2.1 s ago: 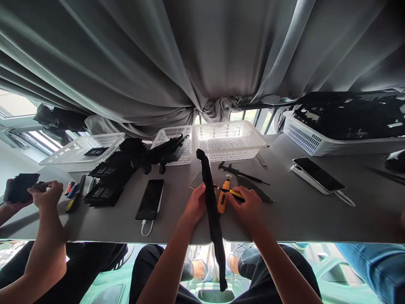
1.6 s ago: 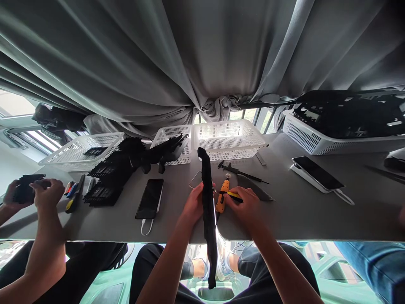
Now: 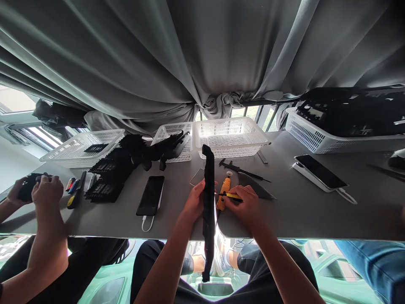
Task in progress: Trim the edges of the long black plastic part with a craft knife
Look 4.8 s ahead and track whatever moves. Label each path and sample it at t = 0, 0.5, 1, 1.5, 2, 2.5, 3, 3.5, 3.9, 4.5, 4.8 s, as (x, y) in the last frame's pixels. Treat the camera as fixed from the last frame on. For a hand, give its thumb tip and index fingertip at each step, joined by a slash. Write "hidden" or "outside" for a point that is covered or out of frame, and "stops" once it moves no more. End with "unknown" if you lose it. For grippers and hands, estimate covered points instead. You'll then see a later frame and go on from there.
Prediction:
long black plastic part: (209, 211) (207, 207) (210, 205) (208, 205) (211, 184) (213, 180) stops
yellow and black craft knife: (231, 196) (226, 205) (228, 204) (228, 203) (232, 194) (234, 193) stops
right hand: (224, 195)/(228, 197) (220, 206)/(226, 207) (219, 203)/(226, 204) (220, 204)/(227, 205) (224, 193)/(230, 196) (226, 191)/(232, 195) stops

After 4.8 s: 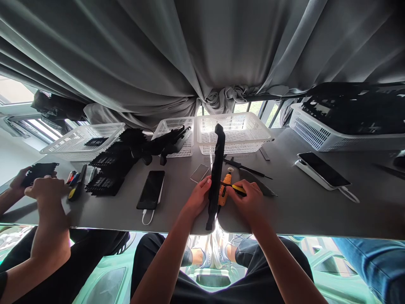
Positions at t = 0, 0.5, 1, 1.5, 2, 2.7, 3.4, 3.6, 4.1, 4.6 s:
long black plastic part: (216, 176) (210, 170) (200, 167) (196, 167) (193, 167) stops
left hand: (212, 179)/(219, 179) (215, 182)/(216, 175) (215, 181)/(210, 171) (213, 179)/(202, 164) stops
right hand: (228, 186)/(233, 190) (229, 186)/(234, 190) (228, 185)/(233, 188) (227, 187)/(230, 187) (226, 187)/(224, 184) stops

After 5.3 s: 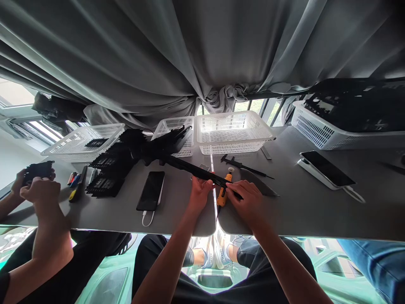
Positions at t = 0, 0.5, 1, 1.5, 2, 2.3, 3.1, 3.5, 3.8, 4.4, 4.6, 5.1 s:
long black plastic part: (190, 167) (191, 168) (197, 170) (202, 169) (216, 168) (217, 164) (215, 160) stops
yellow and black craft knife: (234, 193) (235, 191) (238, 182) (228, 193) (230, 187) (233, 183) stops
left hand: (212, 180)/(203, 167) (214, 181)/(204, 167) (209, 177)/(204, 167) (197, 171)/(206, 173) (202, 173)/(217, 176) (214, 184)/(215, 177) (214, 183)/(213, 176) (210, 178)/(214, 175) stops
right hand: (228, 188)/(225, 186) (229, 187)/(226, 185) (238, 183)/(237, 180) (226, 192)/(223, 188) (228, 187)/(227, 186) (228, 183)/(233, 185) (232, 182)/(234, 181) (231, 182)/(233, 181) (231, 183)/(233, 181) (232, 181)/(234, 181) (231, 183)/(233, 182) (229, 183)/(232, 184)

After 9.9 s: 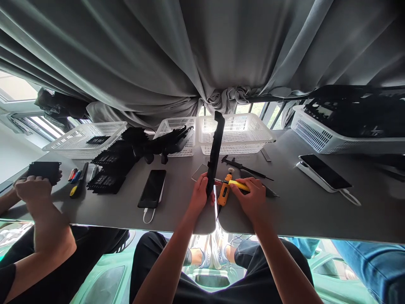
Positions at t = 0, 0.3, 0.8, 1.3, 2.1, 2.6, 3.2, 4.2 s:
left hand: (209, 175)/(213, 175) (209, 175)/(212, 175) (209, 175)/(212, 174) (209, 174)/(211, 174) (207, 175)/(210, 174) (209, 178)/(209, 174) (210, 176)/(209, 183) (210, 174)/(208, 185)

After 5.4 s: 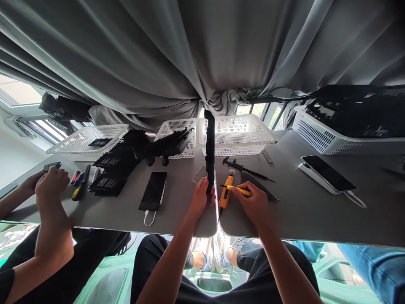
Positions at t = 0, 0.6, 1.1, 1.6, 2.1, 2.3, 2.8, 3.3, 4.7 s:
yellow and black craft knife: (239, 190) (232, 188) (233, 189) (234, 187) (233, 186) (231, 189) (229, 192) stops
right hand: (232, 186)/(237, 191) (230, 188)/(231, 189) (230, 189)/(231, 192) (232, 186)/(233, 189) (232, 186)/(232, 189) (228, 189)/(228, 189) (226, 193)/(223, 191) stops

